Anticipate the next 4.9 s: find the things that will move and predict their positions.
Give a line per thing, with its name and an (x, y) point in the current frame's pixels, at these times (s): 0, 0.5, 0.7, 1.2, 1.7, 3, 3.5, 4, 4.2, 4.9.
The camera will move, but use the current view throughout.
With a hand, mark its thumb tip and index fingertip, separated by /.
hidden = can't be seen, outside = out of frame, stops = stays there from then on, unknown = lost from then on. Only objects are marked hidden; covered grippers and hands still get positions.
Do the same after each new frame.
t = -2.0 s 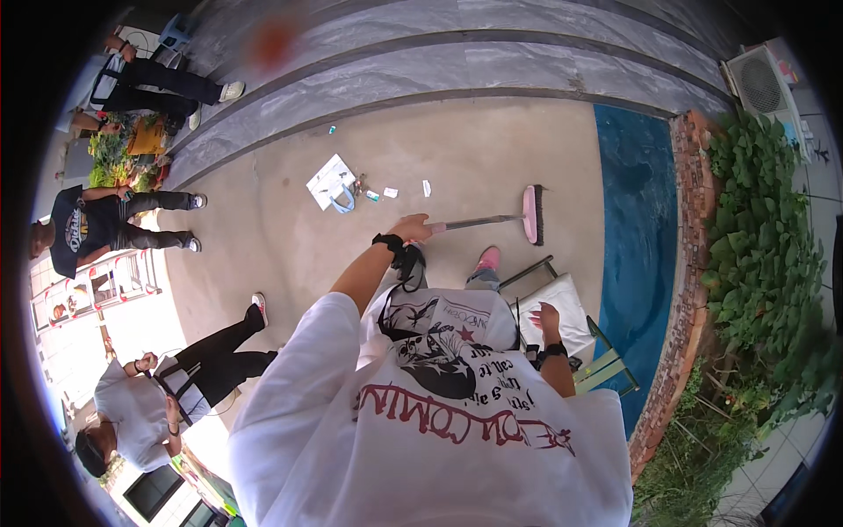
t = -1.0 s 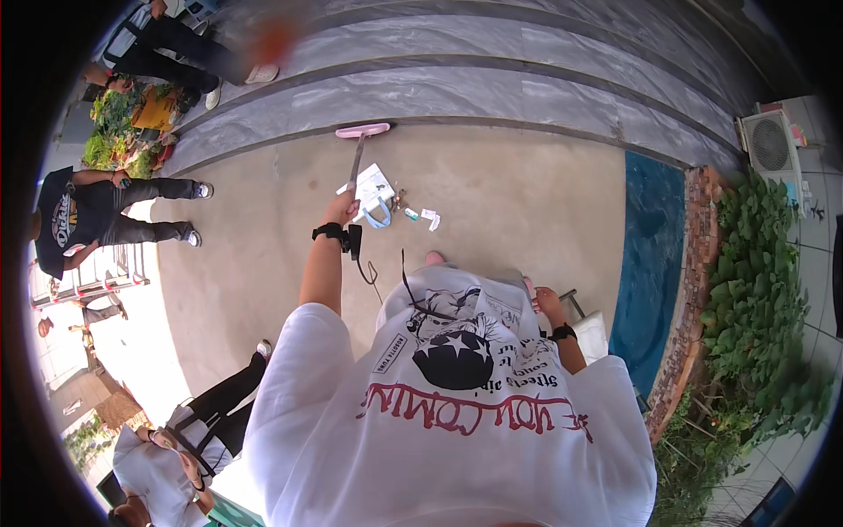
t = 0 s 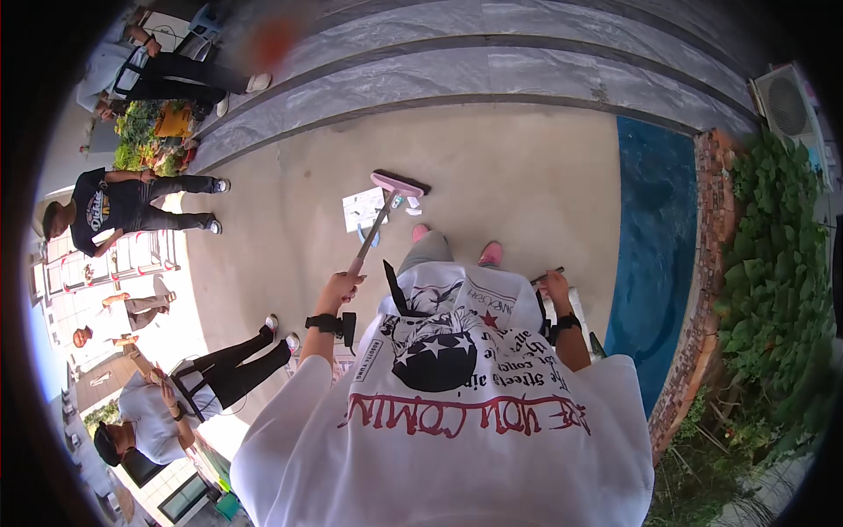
pink broom with metal handle: (378, 224) (547, 153) (603, 169) (652, 178) (701, 163) (534, 191) (556, 183) (683, 217) (716, 223) (725, 193)
left hand: (364, 273)/(358, 278) (501, 181)/(489, 180) (571, 184)/(559, 187) (614, 165)/(618, 154) (661, 143)/(661, 142) (684, 160)/(681, 160) (678, 140)/(676, 144) (668, 193)/(667, 209) (682, 208)/(684, 222) (696, 178)/(696, 186)
right hand: (548, 268)/(544, 269) (567, 230)/(557, 231) (580, 185)/(555, 192) (620, 165)/(607, 157) (688, 179)/(680, 179) (469, 160)/(462, 152) (511, 143)/(502, 147) (650, 187)/(636, 184) (691, 209)/(681, 202) (731, 179)/(721, 189)

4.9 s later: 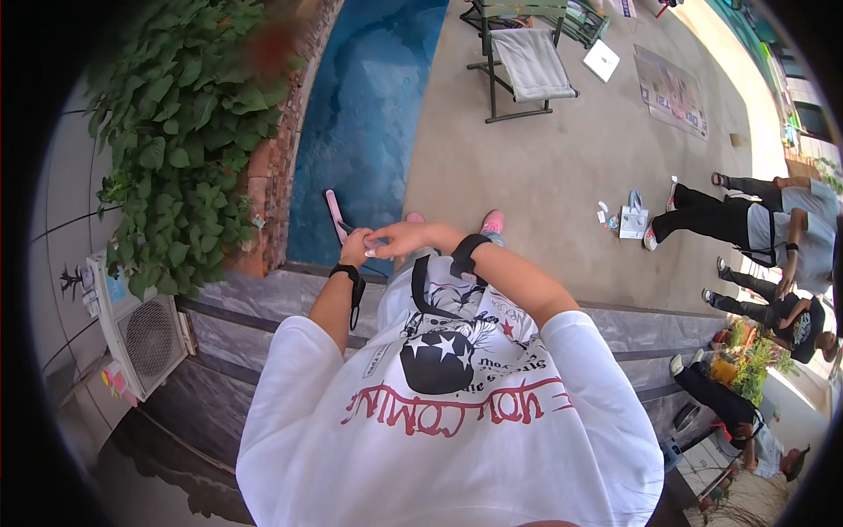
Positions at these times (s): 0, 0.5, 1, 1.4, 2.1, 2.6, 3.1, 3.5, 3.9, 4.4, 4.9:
pink broom with metal handle: (346, 231) (405, 191) (429, 176) (426, 172) (437, 169) (430, 170) (427, 164) (430, 165) (442, 173) (454, 169) (451, 169)
left hand: (372, 242)/(372, 234) (427, 210)/(428, 204) (451, 187)/(453, 182) (446, 186)/(442, 182) (449, 183)/(447, 179) (432, 187)/(432, 180) (426, 180)/(430, 172) (428, 183)/(434, 178) (444, 199)/(448, 193) (453, 195)/(463, 190) (457, 193)/(470, 188)
right hand: (373, 253)/(370, 236) (439, 226)/(430, 213) (733, 475)/(624, 500) outside (701, 504)/outside (697, 447)/(610, 514) (724, 463)/(721, 477) (725, 459)/(759, 446) (754, 458)/(771, 433) (718, 491)/(766, 476) (764, 443)/(806, 369)

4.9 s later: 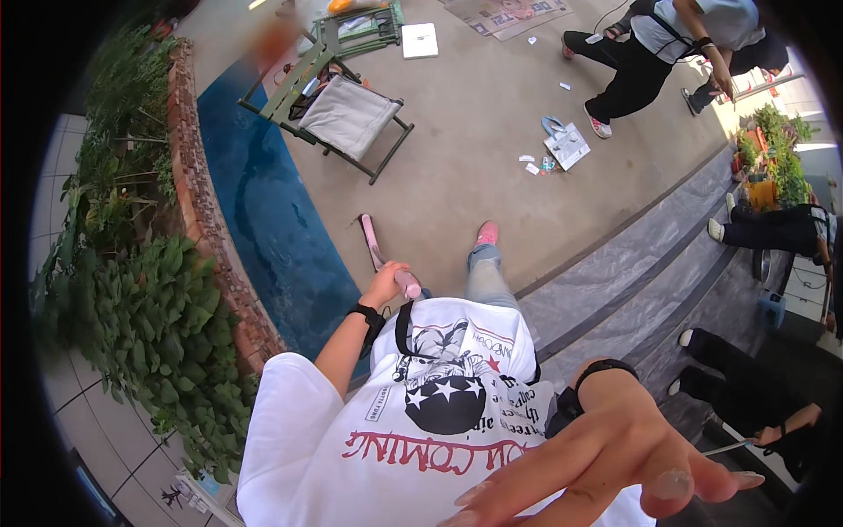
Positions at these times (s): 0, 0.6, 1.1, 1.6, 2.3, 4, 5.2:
pink broom with metal handle: (383, 263) (442, 223) (516, 194) (526, 233) (551, 167) (562, 83) (579, 112)
left hand: (402, 278)/(409, 266) (453, 242)/(461, 229) (529, 230)/(544, 204) unknown
right hand: (709, 503)/(678, 494) (836, 290)/(828, 187) (542, 233)/(549, 223) (543, 263)/(544, 283) (591, 205)/(584, 217) (601, 133)/(594, 144) (569, 159)/(566, 163)

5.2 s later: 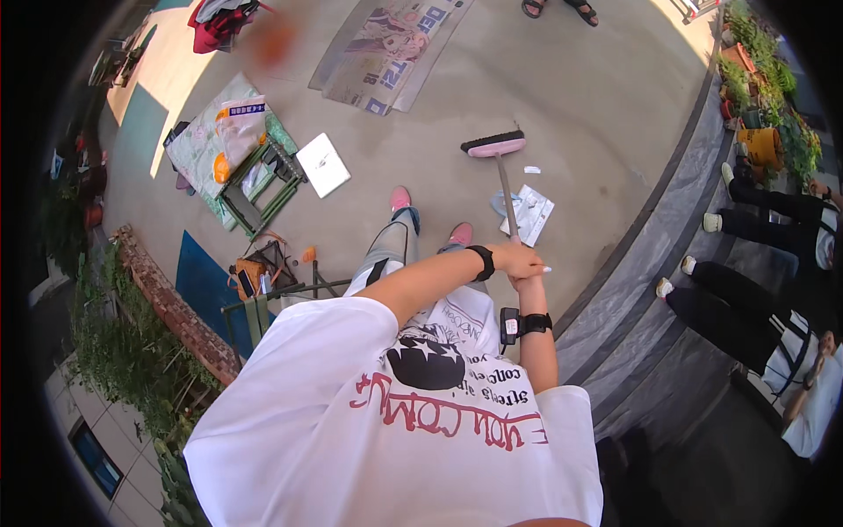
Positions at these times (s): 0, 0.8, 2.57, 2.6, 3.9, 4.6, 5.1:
pink broom with metal handle: (507, 198) (557, 247) (635, 288) (640, 296) (638, 365) (503, 429) (473, 456)
left hand: (543, 268)/(533, 268) (578, 309)/(572, 303) (626, 290)/(620, 288) (630, 293)/(624, 293) (616, 355)/(616, 351) (493, 413)/(497, 411) (471, 441)/(472, 446)
right hand: (513, 250)/(511, 255) (555, 278)/(552, 282) (644, 301)/(631, 304) (650, 312)/(638, 314) (627, 381)/(622, 375) (479, 451)/(478, 445) (477, 456)/(474, 452)

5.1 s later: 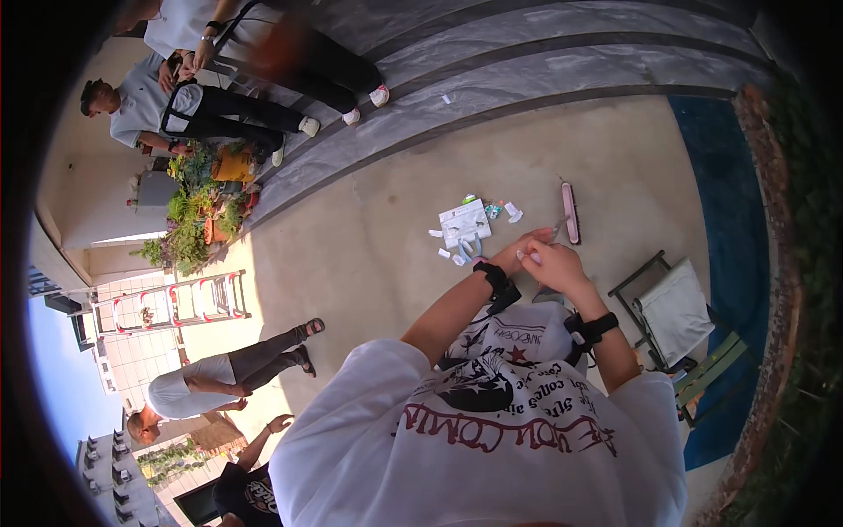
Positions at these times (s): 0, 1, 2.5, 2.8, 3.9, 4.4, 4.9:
pink broom with metal handle: (557, 231) (349, 305) (333, 314) (353, 367) (342, 370) (292, 368) (270, 323)
left hand: (542, 258)/(553, 240) (367, 311)/(378, 300) (334, 360)/(337, 350) (357, 407)/(361, 408) (342, 408)/(346, 408) (298, 403)/(304, 403) (278, 339)/(283, 340)
right hand: (525, 256)/(534, 256) (336, 348)/(339, 337) (345, 301)/(354, 298) (396, 317)/(402, 315) (424, 344)/(430, 341) (430, 334)/(435, 339) (330, 322)/(334, 318)

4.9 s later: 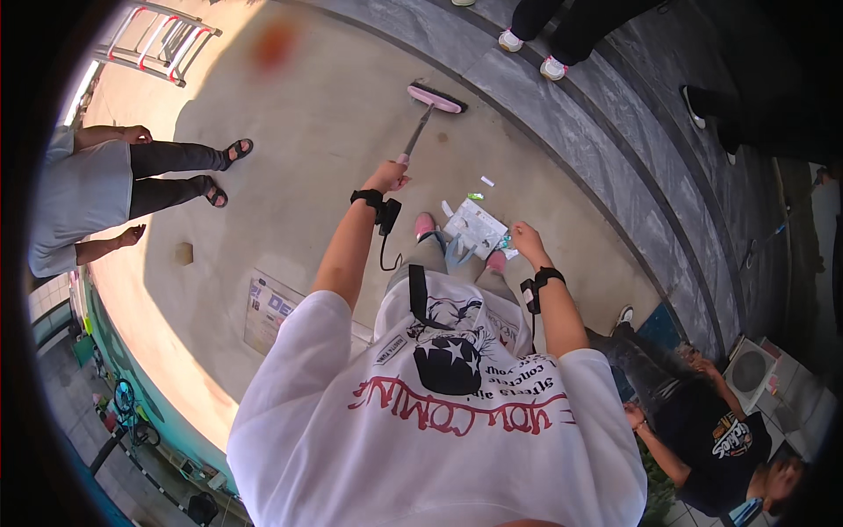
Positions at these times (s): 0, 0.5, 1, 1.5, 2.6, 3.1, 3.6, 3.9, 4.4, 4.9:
pink broom with metal handle: (416, 134) (465, 169) (517, 234) (579, 237) (513, 225) (500, 218) (528, 225) (564, 263) (568, 302) (551, 317)
white bag with blue handles: (476, 229) (476, 229) (476, 229) (542, 234) (520, 243) stops
left hand: (409, 164)/(407, 169) (441, 218)/(436, 193) (478, 270)/(482, 245) (552, 240)/(551, 230) (455, 250)/(446, 248) (452, 241)/(441, 237) (481, 241)/(473, 235) (520, 269)/(516, 262) (539, 312)/(548, 301) (523, 321)/(537, 311)
right hand: (513, 226)/(513, 224) (532, 247)/(530, 244) (556, 322)/(551, 322) (556, 339)/(552, 334) (723, 500)/(726, 511) (680, 437)/(685, 442) (554, 331)/(554, 327) (553, 337)/(553, 330) (506, 388)/(503, 384) (542, 360)/(540, 354)

